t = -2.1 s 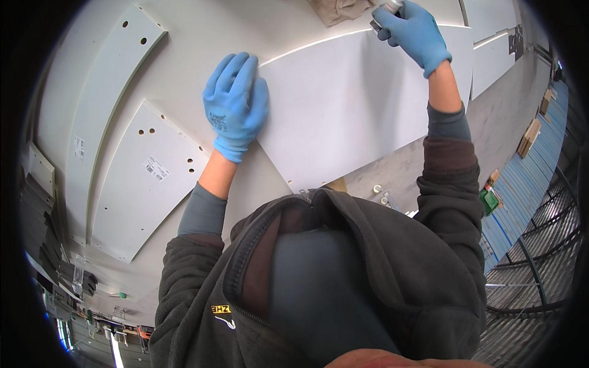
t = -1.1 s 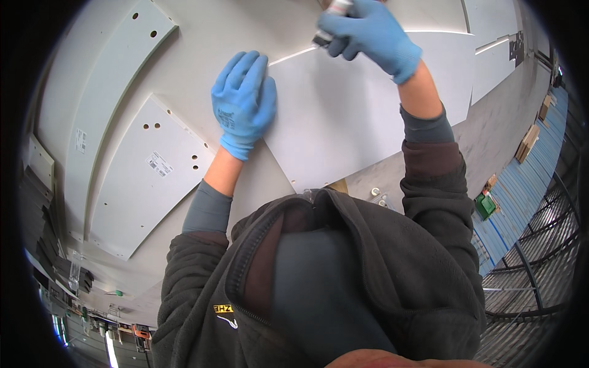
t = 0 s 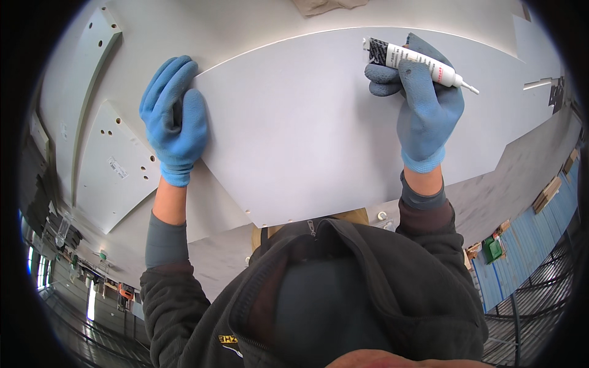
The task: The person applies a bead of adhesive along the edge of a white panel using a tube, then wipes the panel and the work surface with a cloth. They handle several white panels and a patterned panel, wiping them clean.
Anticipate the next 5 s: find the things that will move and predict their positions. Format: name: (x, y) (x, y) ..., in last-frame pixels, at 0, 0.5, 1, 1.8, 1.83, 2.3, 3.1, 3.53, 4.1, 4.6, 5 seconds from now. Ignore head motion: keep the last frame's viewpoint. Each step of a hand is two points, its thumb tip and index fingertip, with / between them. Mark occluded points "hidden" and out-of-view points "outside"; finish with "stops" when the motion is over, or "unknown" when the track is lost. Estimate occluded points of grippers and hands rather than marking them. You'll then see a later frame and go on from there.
white adhesive tube: (417, 63) (422, 54) (418, 57) (413, 54) (410, 53) (336, 45) (436, 50) (391, 45) (433, 45) (445, 51) (451, 57)
left hand: (189, 92)/(192, 66) (189, 91)/(191, 65) (193, 93)/(194, 67) (193, 94)/(197, 67) (194, 94)/(197, 67) (195, 94)/(199, 67) (192, 94)/(195, 68) (191, 94)/(193, 69) (190, 94)/(193, 68) (191, 94)/(192, 69) (231, 92)/(205, 57)
right hand: (407, 60)/(402, 37) (410, 49)/(409, 34) (395, 51)/(402, 38) (390, 43)/(400, 33) (384, 44)/(395, 33) (303, 49)/(309, 30) (421, 42)/(425, 31) (368, 39)/(372, 23) (416, 36)/(418, 29) (434, 40)/(433, 30) (444, 46)/(436, 33)

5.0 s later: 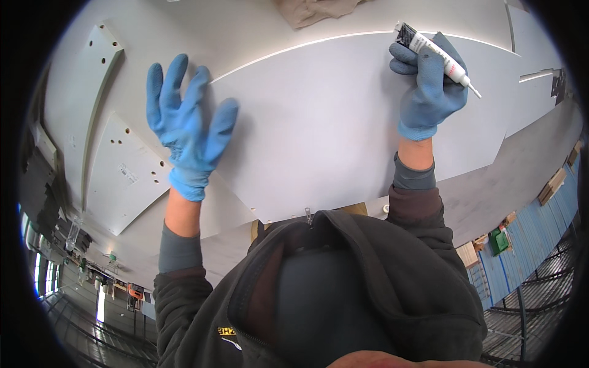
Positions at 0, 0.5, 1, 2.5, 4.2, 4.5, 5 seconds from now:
white adhesive tube: (437, 57) (428, 53) (426, 51) (471, 65) (470, 72) (471, 58) outside
left hand: (231, 101)/(205, 70) (337, 83)/(304, 29) (225, 80)/(189, 48) (214, 102)/(178, 79) (212, 109)/(179, 83) (222, 105)/(185, 79) (231, 95)/(193, 74)
right hand: (429, 47)/(423, 33) (419, 43)/(412, 31) (418, 45)/(416, 29) (465, 51)/(453, 35) (472, 74)/(472, 54) (469, 52)/(463, 32) outside

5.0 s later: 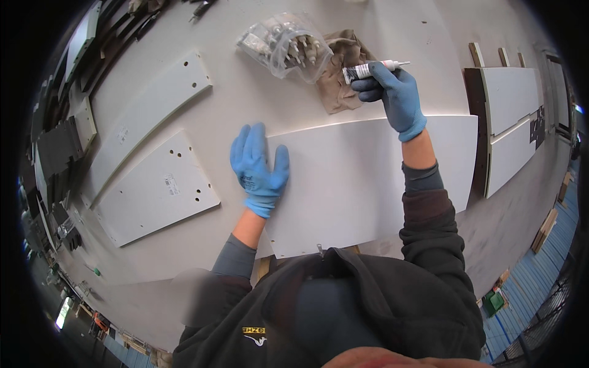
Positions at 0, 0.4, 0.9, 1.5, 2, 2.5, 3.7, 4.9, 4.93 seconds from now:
white adhesive tube: (373, 70) (373, 23) outside (349, 47) (349, 70) (314, 54) outside hidden hidden
clear plastic bag of tubes: (285, 48) (285, 48) (285, 48) (285, 48) (285, 48) (285, 48) (273, 34) outside outside
right hand: (377, 64)/(362, 66) (374, 21)/(357, 22) outside (350, 43)/(334, 43) (338, 70)/(340, 55) (310, 57)/(310, 40) outside outside outside

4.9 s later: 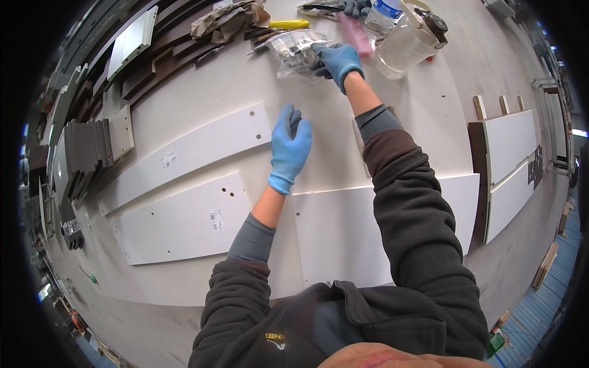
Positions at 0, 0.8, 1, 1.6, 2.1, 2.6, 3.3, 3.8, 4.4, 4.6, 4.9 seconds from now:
pink glasses case: (355, 34) (351, 39) (343, 63) (328, 213) (318, 276) (281, 266) (243, 70) (275, 152) stops
round-framed eyeglasses: hidden hidden hidden hidden (325, 253) (293, 223) (321, 221) (373, 239) (433, 310) (435, 318) (437, 318)
left hand: (305, 122)/(288, 108) (270, 132)/(288, 130) (274, 118)/(292, 103) (295, 170)/(300, 137) (302, 229)/(310, 205) (248, 205)/(273, 194) (211, 56)/(231, 49) (241, 81)/(235, 65) (417, 298)/(446, 296) (421, 304)/(453, 302) (415, 309)/(446, 292)
right hand: (314, 44)/(316, 55) (350, 55)/(362, 51) (366, 78)/(345, 82) (338, 219)/(346, 187) (342, 230)/(340, 214) (313, 241)/(319, 235) (354, 234)/(345, 229) (390, 266)/(381, 247) (457, 304)/(456, 295) (461, 310)/(458, 303) (471, 309)/(468, 300)

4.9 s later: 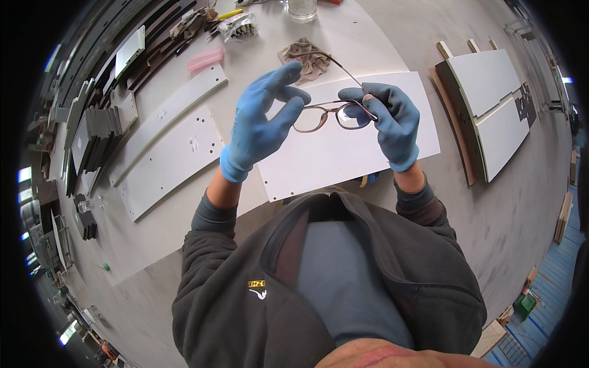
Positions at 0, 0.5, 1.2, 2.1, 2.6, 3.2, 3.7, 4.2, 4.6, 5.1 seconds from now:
beige cloth: (306, 59) (306, 59) (306, 59) (306, 59) (306, 59) (306, 59) (297, 63) (324, 54) (334, 90) (260, 127)
round-framed eyeglasses: (330, 113) (324, 105) (287, 124) hidden hidden hidden hidden hidden hidden hidden
left hand: (295, 102)/(297, 66) (294, 93)/(290, 47) (181, 145)/(156, 48) unknown
right hand: (368, 97)/(358, 90) (366, 92)/(360, 83) (363, 103)/(362, 87) (494, 250)/(507, 183) (465, 116)/(446, 52) (327, 88)/(321, 78) (291, 58)/(296, 49) (322, 43)/(323, 42) (339, 68)/(330, 66) (259, 118)/(259, 126)

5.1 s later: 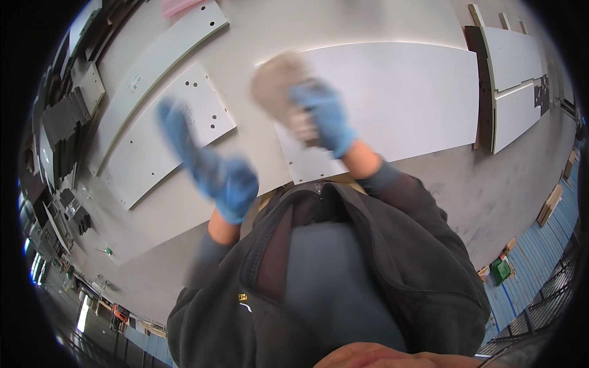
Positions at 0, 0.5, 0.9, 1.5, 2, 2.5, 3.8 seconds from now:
beige cloth: (283, 94) (200, 192) (374, 74) (293, 77) (343, 70) (320, 68) (287, 137)
left hand: (224, 162)/(181, 125) (217, 221)/(204, 220) (227, 214)/(216, 214) (227, 209)/(222, 207) (231, 205)/(227, 205) unknown
right hand: (289, 89)/(287, 100) (207, 180)/(190, 163) (370, 80)/(376, 64) (287, 87)/(285, 70) (340, 78)/(342, 61) (315, 72)/(316, 56) (284, 112)/(274, 99)

